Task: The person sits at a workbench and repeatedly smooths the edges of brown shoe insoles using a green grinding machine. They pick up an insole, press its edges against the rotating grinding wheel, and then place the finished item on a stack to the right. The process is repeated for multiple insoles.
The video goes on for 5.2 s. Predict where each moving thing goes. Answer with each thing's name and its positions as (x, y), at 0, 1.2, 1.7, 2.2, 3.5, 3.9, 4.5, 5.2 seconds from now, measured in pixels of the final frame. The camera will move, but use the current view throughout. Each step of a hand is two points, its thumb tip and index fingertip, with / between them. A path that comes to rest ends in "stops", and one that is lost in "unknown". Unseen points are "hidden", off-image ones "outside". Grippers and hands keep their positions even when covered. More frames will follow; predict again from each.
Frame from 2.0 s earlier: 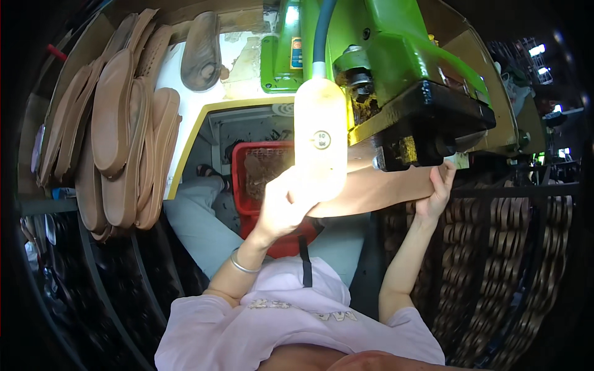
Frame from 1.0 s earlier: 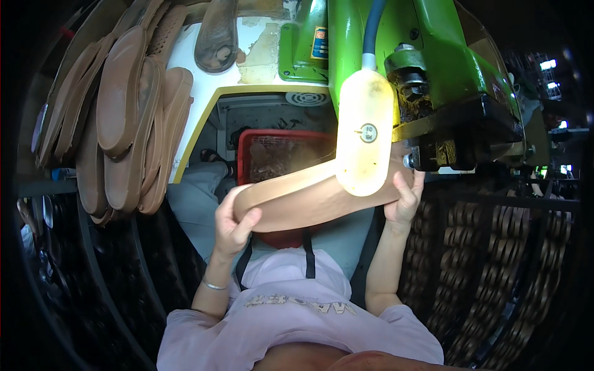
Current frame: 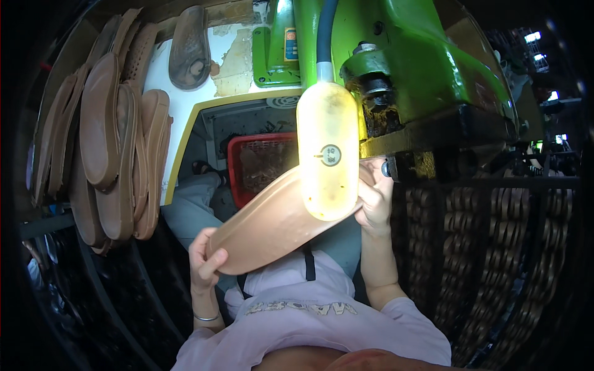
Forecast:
tan insole: (283, 219) (376, 200) (348, 199) (289, 202) (413, 165) (401, 79) (376, 56) hidden
dark mottled brown insole: (189, 48) (189, 48) (189, 48) (189, 48) (189, 48) (189, 39) (222, 62) (313, 215)
left hand: (226, 250)/(227, 232) (334, 192)/(333, 170) (292, 190)/(291, 167) (218, 202)/(219, 179) (252, 151)/(244, 131) (191, 65)/(179, 56) (184, 115)/(186, 100) (303, 207)/(300, 181)
right hand: (346, 176)/(353, 147) (438, 209)/(439, 195) (424, 155)/(426, 139) (377, 166)/(383, 141) (473, 165)/(474, 158) (452, 109)/(449, 107) (376, 21)/(388, 18) (326, 249)/(328, 231)

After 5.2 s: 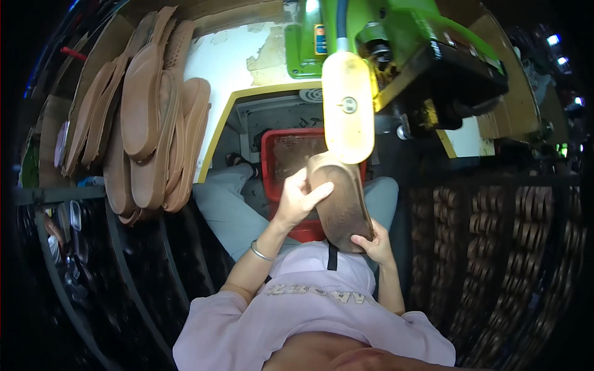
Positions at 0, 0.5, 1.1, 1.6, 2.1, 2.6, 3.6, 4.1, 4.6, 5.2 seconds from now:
dark mottled brown insole: (340, 202) (354, 206) (400, 185) (388, 175) (338, 181) (309, 194) (382, 198) (382, 177) (316, 183) (337, 204)
left hand: (331, 189)/(329, 166) (349, 167)/(347, 166) (355, 174)/(355, 156) (347, 179)/(348, 161) (287, 184)/(285, 161) (250, 218)/(250, 196) (345, 173)/(345, 165) (331, 170)/(328, 150) (257, 186)/(254, 167) (323, 245)/(321, 225)
right hand: (351, 238)/(354, 220) (349, 264)/(353, 243) (450, 202)/(460, 187) (455, 151)/(459, 138) (419, 150)/(427, 134) (373, 162)/(388, 135) (404, 246)/(410, 234) (449, 168)/(450, 154) (394, 156)/(398, 132) (348, 153)/(359, 140)

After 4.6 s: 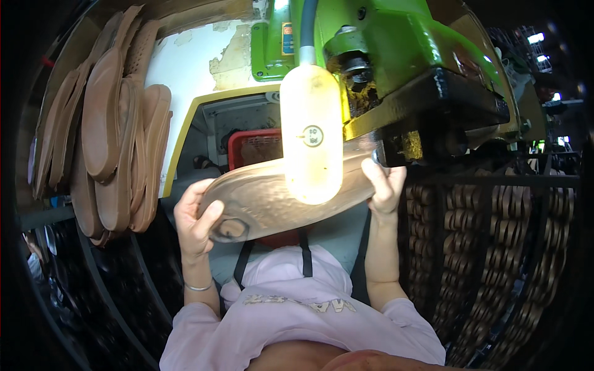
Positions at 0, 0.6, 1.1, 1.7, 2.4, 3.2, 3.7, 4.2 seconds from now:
dark mottled brown insole: (283, 197) (306, 216) (337, 207) (423, 94) hidden hidden hidden hidden
grey-brown insole: (121, 178) (121, 178) (121, 178) (121, 178) (118, 172) (87, 351) (291, 210) (327, 211)
left hand: (221, 203)/(217, 182) (295, 256)/(291, 235) (317, 191)/(306, 167) (274, 190)/(268, 175) (136, 183)/(110, 176) (112, 310)/(72, 288) (277, 195)/(271, 165) (321, 171)/(320, 167)
right hand: (366, 164)/(371, 138) (315, 165)/(328, 150) (328, 183)/(352, 154) (455, 73)/(458, 72) (416, 68)/(421, 66) (364, 152)/(355, 138) (316, 231)/(316, 212) (324, 262)/(330, 235)

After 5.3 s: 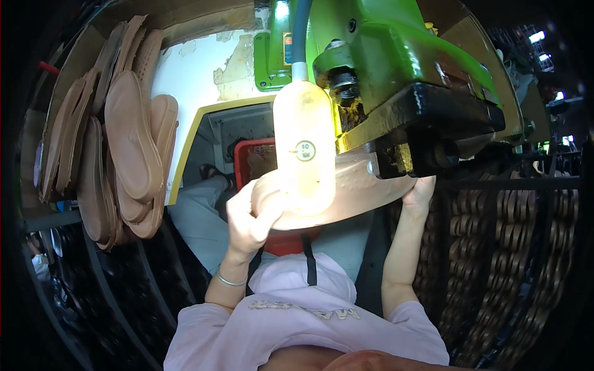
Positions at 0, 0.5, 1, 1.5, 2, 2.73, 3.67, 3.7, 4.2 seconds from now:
grey-brown insole: (342, 190) (281, 212) (306, 227) (340, 225) (361, 197) (281, 214) (341, 222) (343, 222) (438, 78)
left hand: (279, 202)/(276, 182) (218, 227)/(220, 210) (303, 238)/(305, 205) (320, 197)/(321, 197) (303, 198)/(296, 171) (213, 225)/(209, 207) (335, 217)/(326, 190) (331, 216)/(319, 189) (151, 170)/(123, 161)
right hand: (414, 152)/(418, 136) (363, 173)/(365, 148) (333, 171)/(339, 147) (342, 278)/(342, 261) (423, 197)/(423, 182) (351, 180)/(357, 146) (346, 185)/(365, 161) (338, 188)/(355, 160) (453, 117)/(458, 115)

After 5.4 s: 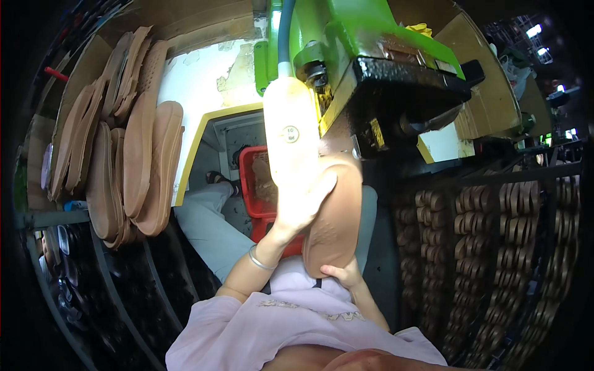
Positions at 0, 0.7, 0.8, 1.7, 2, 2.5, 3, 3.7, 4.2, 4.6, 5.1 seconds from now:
tan insole: (334, 215) (369, 192) (364, 190) (293, 220) (323, 219) (354, 214) (354, 193) (375, 190) (367, 193) (315, 197) (269, 209)
left hand: (330, 181)/(331, 165) (314, 190)/(315, 179) (307, 191)/(307, 178) (268, 257)/(271, 232) (318, 186)/(318, 173) (314, 202)/(309, 184) (290, 185)/(287, 170) (318, 180)/(312, 169) (307, 180)/(302, 172) (250, 185)/(250, 171) (198, 208)/(197, 197)
right hand: (325, 266)/(327, 249) (431, 190)/(438, 178) (430, 174)/(436, 164) (328, 173)/(338, 140) (335, 184)/(346, 164) (398, 254)/(400, 240) (424, 152)/(421, 139) (426, 185)/(426, 172) (438, 164)/(436, 154) (394, 155)/(394, 139) (330, 179)/(335, 159)

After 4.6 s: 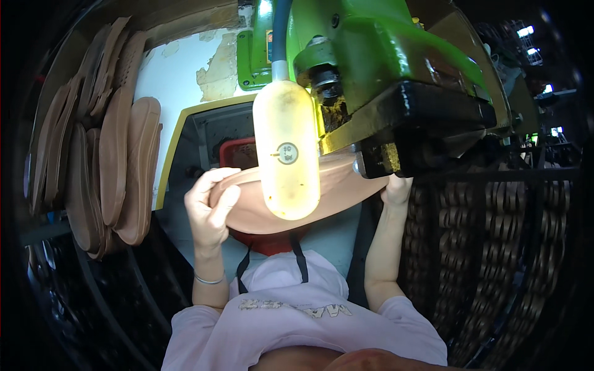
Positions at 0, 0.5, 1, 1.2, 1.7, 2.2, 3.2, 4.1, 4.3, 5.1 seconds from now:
tan insole: (302, 197) (254, 211) (296, 218) (304, 209) (295, 219) (407, 132) hidden (414, 74) hidden hidden
tan insole: (115, 158) (115, 158) (115, 158) (115, 158) (115, 158) (114, 150) (293, 217) (364, 218) (369, 224) (343, 208)
brown textured insole: hidden hidden hidden hidden hidden hidden hidden (263, 170) (263, 173) (263, 200)
left hand: (235, 188)/(235, 173) (180, 212)/(179, 200) (276, 246)/(266, 231) (305, 213)/(295, 186) (285, 215)/(273, 201) (123, 196)/(101, 193) (276, 253)/(270, 227) (251, 187)/(252, 186) (250, 184)/(252, 183) (260, 209)/(261, 209)
right hand: (385, 154)/(386, 137) (320, 180)/(325, 159) (311, 180)/(323, 163) (332, 178)/(346, 160) (291, 183)/(320, 167) (458, 180)/(455, 170) (296, 225)/(301, 202) (374, 228)/(367, 229) (379, 237)/(373, 240) (357, 220)/(354, 205)

